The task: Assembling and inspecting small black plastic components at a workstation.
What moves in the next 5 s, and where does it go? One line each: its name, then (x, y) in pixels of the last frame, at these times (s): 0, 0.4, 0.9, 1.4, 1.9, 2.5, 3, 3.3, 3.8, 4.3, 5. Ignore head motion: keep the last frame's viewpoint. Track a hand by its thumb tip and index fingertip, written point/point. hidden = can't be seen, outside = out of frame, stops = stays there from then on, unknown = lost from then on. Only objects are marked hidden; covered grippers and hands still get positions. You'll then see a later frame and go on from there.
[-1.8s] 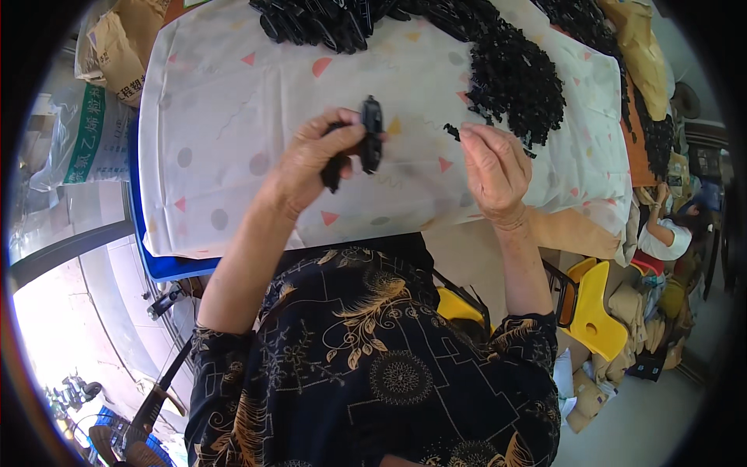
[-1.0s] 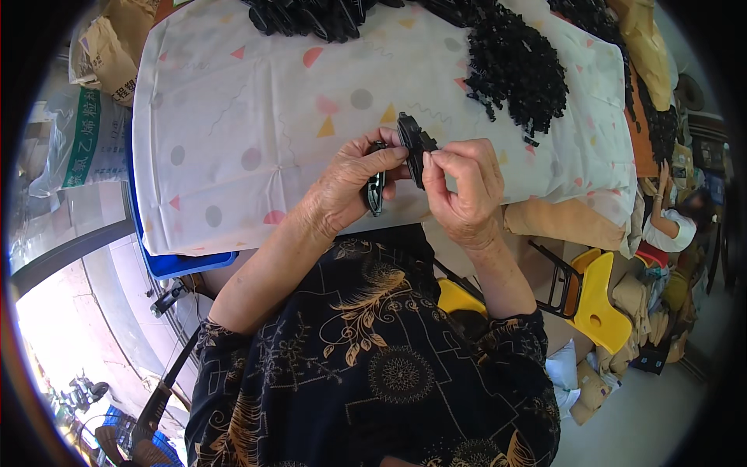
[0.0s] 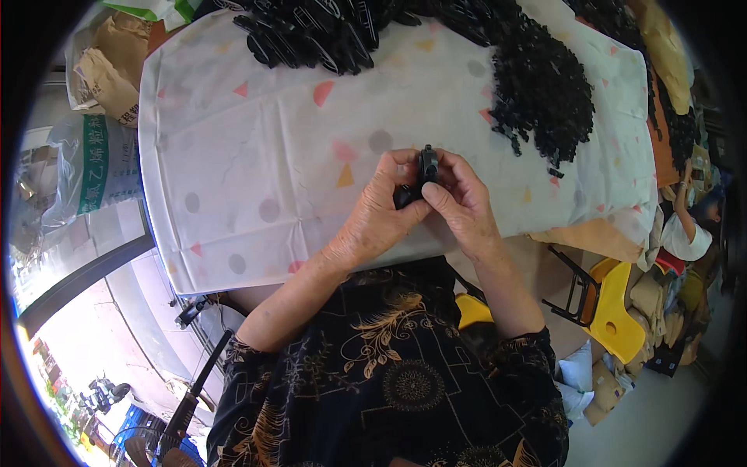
black oblong plastic housing: (404, 196) (385, 194) (307, 182) (237, 174) stops
black oblong plastic housing: (427, 170) (406, 163) (289, 187) stops
black oblong plastic housing: hidden hidden hidden hidden (407, 142) (410, 148) (415, 150) (417, 152) (315, 168) stops
small black plastic clip: hidden hidden hidden (508, 141) (466, 148) hidden hidden hidden hidden hidden hidden
small black plastic clip: hidden hidden hidden hidden hidden hidden hidden hidden hidden (487, 123) (462, 132)
left hand: (430, 204)/(419, 159) (407, 196)/(398, 147) (268, 199)/(288, 160) (304, 49)/(323, 38) (408, 141)/(408, 128) (418, 174)/(404, 131) (421, 177)/(409, 125) (420, 178)/(416, 125) (337, 120)/(351, 97) (343, 57)/(352, 43) (419, 174)/(420, 136)
right hand: (426, 187)/(426, 152) (404, 180)/(403, 143) (521, 157)/(533, 148) (516, 153)/(515, 140) (468, 158)/(467, 153) (424, 162)/(425, 158) (417, 165)/(414, 137) (417, 163)/(415, 141) (503, 146)/(510, 136) (497, 130)/(503, 128) (450, 167)/(452, 163)

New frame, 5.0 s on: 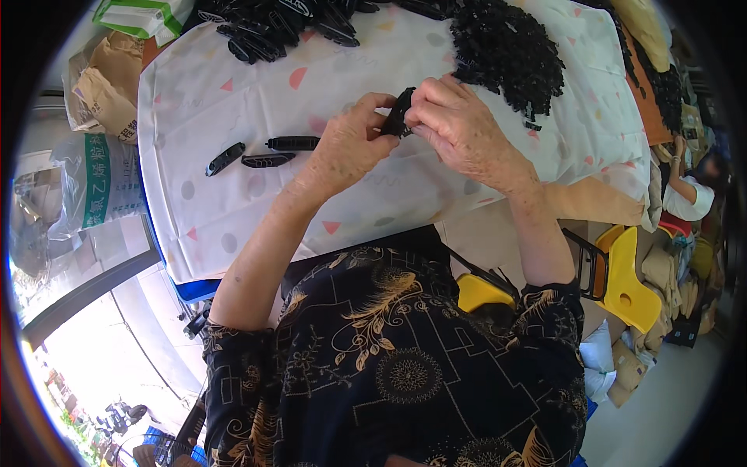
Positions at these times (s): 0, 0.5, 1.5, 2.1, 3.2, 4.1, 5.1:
black oblong plastic housing: (399, 112) (394, 113) (385, 115) (305, 125) stops
black oblong plastic housing: hidden hidden hidden (343, 46) (420, 126) (411, 114) (325, 121)
small black plastic clip: (431, 99) (406, 107) hidden hidden hidden hidden hidden
small black plastic clip: hidden hidden hidden (465, 85) (439, 119) hidden hidden
left hand: (394, 140)/(391, 107) (397, 140)/(390, 111) (387, 141)/(396, 109) (323, 50)/(334, 38) (421, 147)/(415, 111) (416, 145)/(404, 95) (355, 62)/(371, 53)
right hand: (421, 127)/(421, 122) (415, 119)/(410, 103) (408, 125)/(403, 110) (458, 96)/(465, 87) (452, 124)/(453, 119) (414, 130)/(407, 102) (475, 96)/(477, 81)

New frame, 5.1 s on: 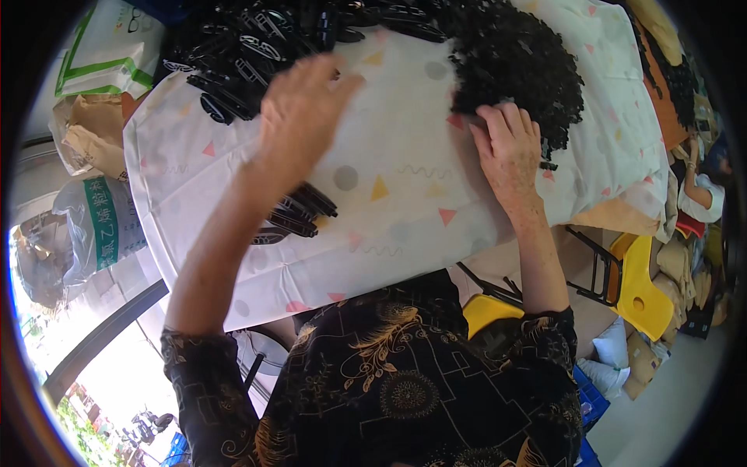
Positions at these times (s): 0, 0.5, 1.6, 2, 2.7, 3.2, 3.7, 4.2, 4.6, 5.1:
black oblong plastic housing: hidden (351, 84) (419, 189) (420, 179) (419, 165) (264, 194) (252, 184) stops
black oblong plastic housing: hidden hidden hidden hidden hidden hidden (235, 106) (390, 214) (398, 220) (395, 193)
small black plastic clip: hidden (471, 111) (432, 175) hidden hidden hidden hidden hidden hidden hidden
small black plastic clip: hidden hidden hidden hidden hidden (452, 118) (463, 128) (443, 158) (411, 184) hidden
left hand: (339, 109)/(355, 95) (350, 96)/(349, 76) (418, 180)/(426, 145) (431, 199)/(429, 148) (424, 191)/(420, 134) (276, 184)/(270, 171) (233, 113)/(236, 90) (381, 178)/(400, 160) (393, 183)/(405, 158) (408, 199)/(402, 151)
right hand: (480, 128)/(482, 112) (471, 117)/(473, 108) (439, 185)/(435, 181) (432, 182)/(430, 161) (420, 174)/(419, 153) (465, 125)/(469, 118) (477, 134)/(472, 119) (450, 169)/(444, 162) (421, 189)/(417, 188) (410, 186)/(409, 167)

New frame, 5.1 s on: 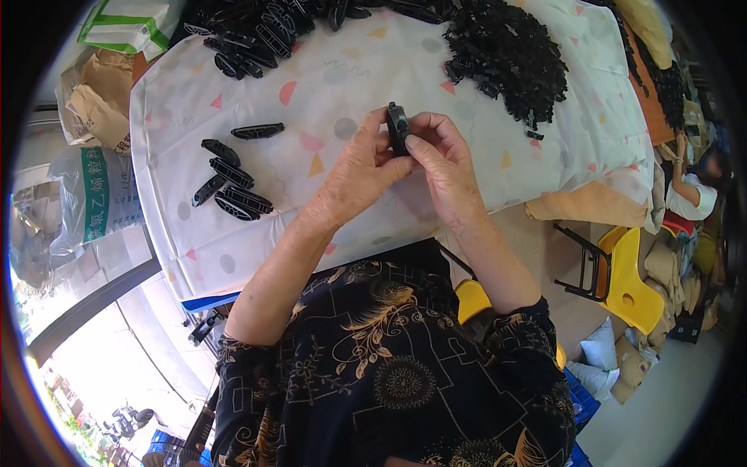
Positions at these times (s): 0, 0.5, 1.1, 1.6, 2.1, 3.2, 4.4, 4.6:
black oblong plastic housing: (398, 130) (401, 113) (342, 200) stops
black oblong plastic housing: (226, 65) (226, 65) (226, 65) (227, 84) (386, 123) (409, 123) (367, 157) (322, 158)
small black plastic clip: hidden hidden hidden (442, 77) (447, 116) hidden hidden hidden
left hand: (407, 155)/(402, 113) (408, 151)/(401, 97) (283, 99)/(295, 81) (220, 94)/(220, 75) (377, 118)/(384, 104) (424, 150)/(406, 104) (371, 171)/(373, 145) (288, 97)/(296, 79)
right hand: (410, 139)/(409, 124) (402, 127)/(399, 111) (458, 91)/(465, 82) (449, 82)/(450, 74) (453, 122)/(454, 123) (423, 130)/(422, 121) (463, 68)/(466, 58) (487, 59)/(491, 54)

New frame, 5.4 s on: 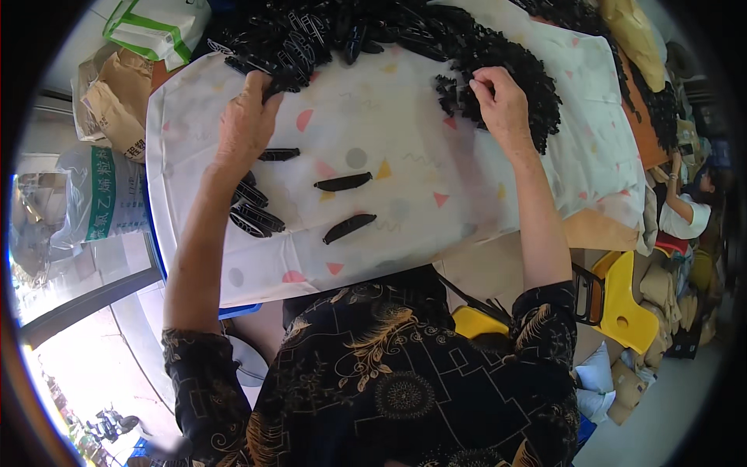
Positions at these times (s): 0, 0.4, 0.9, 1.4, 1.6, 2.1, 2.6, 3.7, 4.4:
black oblong plastic housing: (273, 86) (375, 139) (403, 161) (400, 168) (402, 155) (407, 147) (398, 186) (359, 208) (359, 208)
black oblong plastic housing: hidden hidden hidden hidden hidden (282, 80) (282, 80) (332, 121) (401, 185)
small black plastic clip: hidden (453, 122) (416, 170) hidden hidden hidden hidden hidden hidden
left hand: (277, 101)/(271, 90) (401, 156)/(387, 146) (408, 189)/(402, 145) (404, 189)/(399, 150) (407, 179)/(399, 144) (408, 176)/(400, 127) (401, 194)/(408, 185) (334, 115)/(342, 108) (399, 179)/(411, 170)
right hand: (474, 84)/(477, 83) (458, 130)/(457, 123) (431, 166)/(430, 163) (419, 175)/(411, 167) (412, 160)/(410, 138) (406, 160)/(399, 145) (450, 129)/(452, 117) (458, 141)/(456, 139) (425, 193)/(420, 188)

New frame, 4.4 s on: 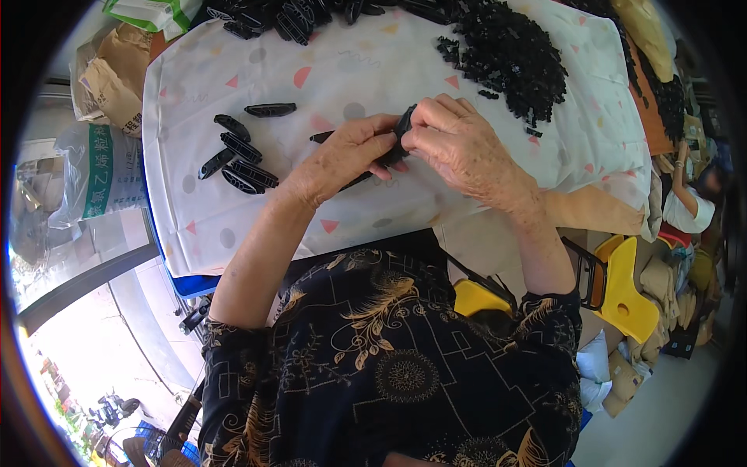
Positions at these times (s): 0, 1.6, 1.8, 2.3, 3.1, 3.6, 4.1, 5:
black oblong plastic housing: (398, 137) hidden (326, 104) stops
small black plastic clip: hidden hidden hidden (446, 62) (473, 76) (451, 102) hidden hidden
left hand: (397, 133)/(410, 128) (406, 159)/(423, 134) (338, 89)/(357, 72) (294, 53)/(304, 40) (415, 99)/(429, 98) (420, 109)/(432, 99) (423, 118)/(430, 102) (433, 140)/(424, 89)
right hand: (424, 149)/(418, 142) (452, 64)/(455, 55) (455, 66)/(456, 56) (458, 69)/(460, 60) (477, 83)/(478, 77) (458, 111)/(455, 107) (445, 116)/(441, 111) (428, 120)/(420, 113)

